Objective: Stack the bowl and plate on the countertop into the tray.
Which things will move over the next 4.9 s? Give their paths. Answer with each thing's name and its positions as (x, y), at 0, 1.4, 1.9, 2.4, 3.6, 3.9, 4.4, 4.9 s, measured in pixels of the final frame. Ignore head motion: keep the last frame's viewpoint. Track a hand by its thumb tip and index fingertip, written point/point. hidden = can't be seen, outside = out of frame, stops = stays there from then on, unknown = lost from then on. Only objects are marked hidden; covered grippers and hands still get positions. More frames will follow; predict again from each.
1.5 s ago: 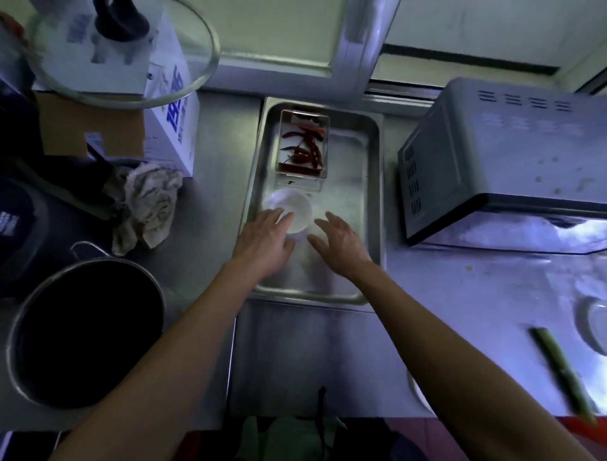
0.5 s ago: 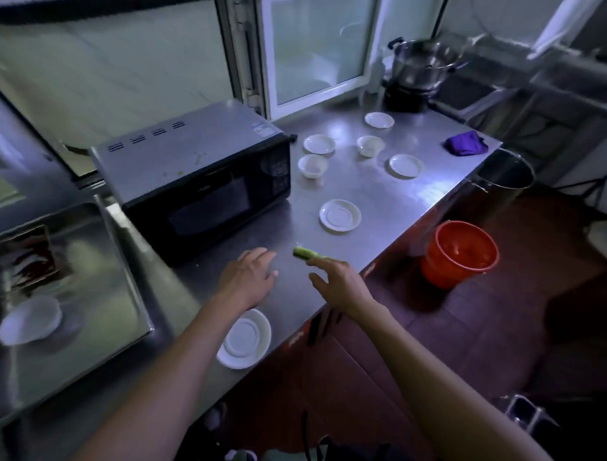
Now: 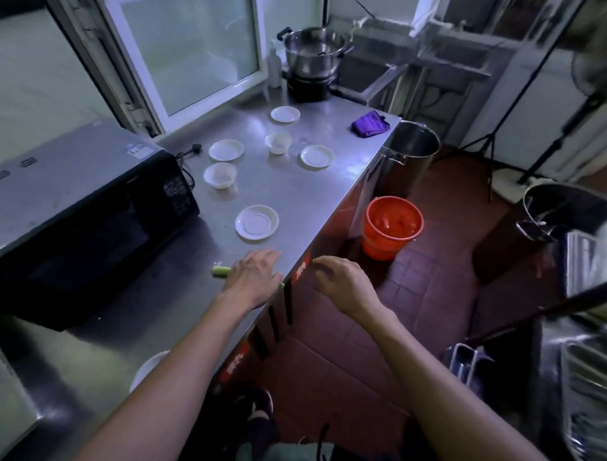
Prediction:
small white bowl: (220, 175) (220, 175) (220, 175) (222, 174) (248, 151) (239, 159) (228, 189) (188, 275)
small white bowl: (278, 143) (278, 143) (278, 143) (278, 143) (276, 142) (268, 145) (262, 158) (231, 216)
left hand: (283, 269)/(280, 248) (242, 183)/(232, 172) (238, 172)/(225, 161) (240, 173)/(224, 161) (264, 153)/(248, 140) (257, 161)/(239, 146) (250, 189)/(227, 173) (220, 259)/(177, 246)
right hand: (321, 273)/(316, 261) (267, 181)/(262, 176) (264, 166)/(256, 165) (263, 162)/(254, 163) (272, 152)/(265, 139) (265, 155)/(257, 141) (260, 175)/(245, 156) (238, 241)/(207, 216)

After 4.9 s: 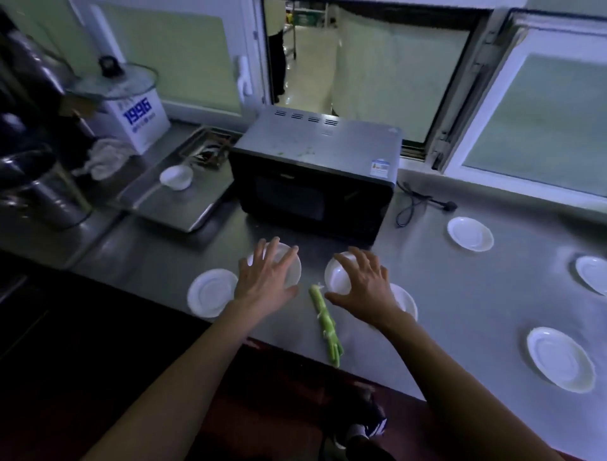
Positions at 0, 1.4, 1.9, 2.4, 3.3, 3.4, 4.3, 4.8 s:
small white bowl: (275, 266) (128, 216) (146, 183) (162, 161) (177, 176) (177, 176) hidden hidden
small white bowl: (349, 276) (188, 203) (191, 184) (194, 171) (198, 175) (200, 176) (168, 167) (174, 175)
left hand: (298, 286)/(294, 244) (149, 224)/(138, 195) (158, 191)/(156, 165) (173, 173)/(176, 148) (183, 186)/(191, 166) (183, 186)/(191, 166) (146, 170)/(151, 161) (140, 173)/(144, 170)
right hand: (326, 295)/(338, 254) (171, 221)/(178, 192) (173, 196)/(184, 172) (174, 178)/(192, 159) (179, 180)/(197, 164) (181, 181)/(200, 165) (155, 173)/(169, 157) (157, 182)/(172, 166)

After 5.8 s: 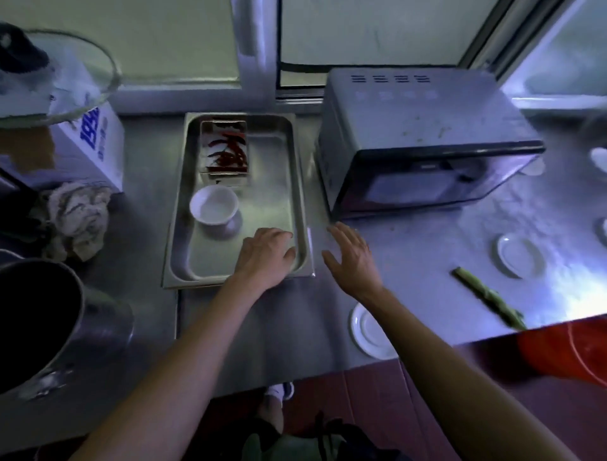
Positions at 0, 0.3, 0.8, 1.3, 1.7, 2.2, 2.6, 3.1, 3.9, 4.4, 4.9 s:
small white plate: (521, 257) (521, 257) (521, 257) (521, 257) (521, 257) (521, 257) (521, 257) (511, 249) (470, 307) (451, 315) (431, 294)
left hand: (294, 247)/(290, 238) (376, 289)/(370, 270) (494, 351)/(488, 324) (522, 340)/(518, 315) (520, 293)/(515, 275) (515, 264)/(507, 250) (510, 255)/(498, 244) (498, 259)/(484, 253) (427, 352)/(403, 329) (416, 361)/(388, 332) (413, 332)/(379, 294)
right hand: (325, 253)/(332, 230) (410, 309)/(418, 283) (524, 389)/(531, 357) (537, 375)/(544, 350) (539, 325)/(544, 304) (516, 284)/(530, 261) (504, 270)/(514, 236) (498, 265)/(496, 229) (463, 344)/(447, 287) (446, 352)/(431, 296) (431, 328)/(414, 277)

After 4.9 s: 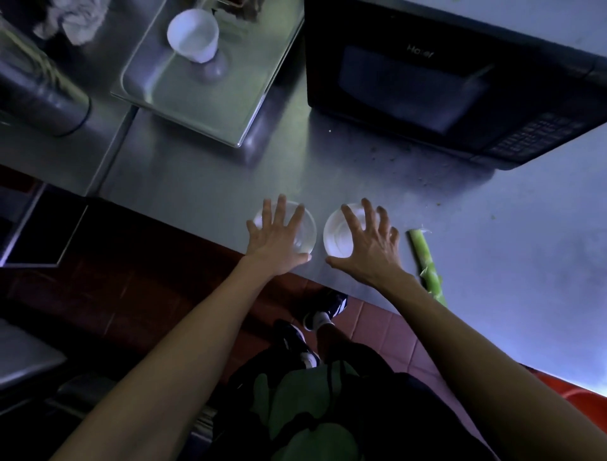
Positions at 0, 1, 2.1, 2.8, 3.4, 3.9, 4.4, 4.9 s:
small white plate: (354, 234) (312, 180) (261, 112) (262, 84) (224, 67) (227, 91) stops
small white plate: (285, 229) (233, 166) (214, 85) (223, 83) (206, 79) hidden hidden hidden
left hand: (311, 257)/(301, 204) (253, 197)/(251, 136) (232, 117)/(241, 61) (241, 113)/(246, 66) (179, 101)/(171, 63) (168, 98)/(167, 73) (175, 98)/(179, 77) (223, 110)/(232, 93)
right hand: (327, 262)/(347, 207) (278, 204)/(304, 150) (223, 129)/(260, 78) (226, 99)/(260, 54) (193, 85)/(219, 40) (196, 105)/(220, 65) (197, 98)/(223, 61) (249, 123)/(271, 96)

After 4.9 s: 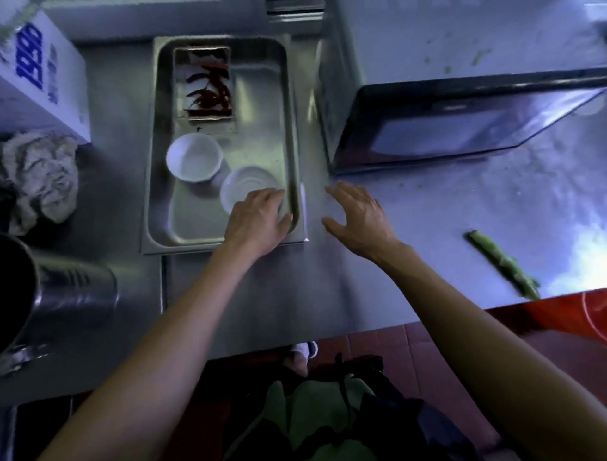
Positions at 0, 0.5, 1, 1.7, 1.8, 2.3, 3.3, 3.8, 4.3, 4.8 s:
left hand: (288, 218)/(282, 197) (466, 275)/(463, 243) outside outside outside outside outside outside (604, 110)/(596, 85) (605, 118)/(589, 82)
right hand: (326, 219)/(330, 186) (517, 293)/(522, 260) outside outside outside outside outside outside outside outside

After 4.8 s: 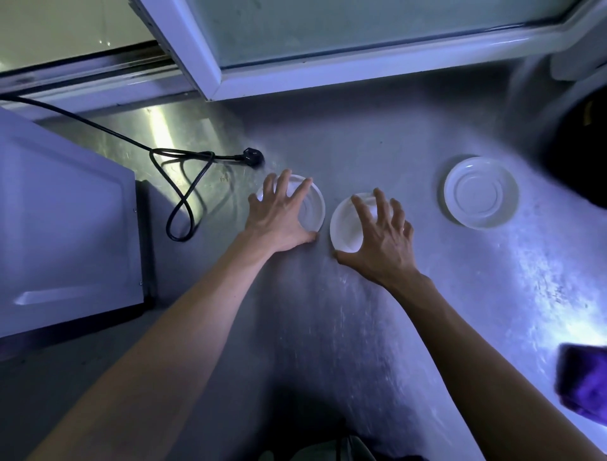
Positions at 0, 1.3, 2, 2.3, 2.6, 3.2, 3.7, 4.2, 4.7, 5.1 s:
small white plate: (363, 226) (245, 435) outside outside outside outside outside outside outside outside
small white plate: (290, 205) (147, 452) outside outside outside outside outside outside outside outside
left hand: (317, 240)/(306, 182) outside/(141, 432) outside outside outside outside outside outside outside outside
right hand: (333, 256)/(357, 199) outside/(210, 415) outside outside outside outside outside outside outside outside

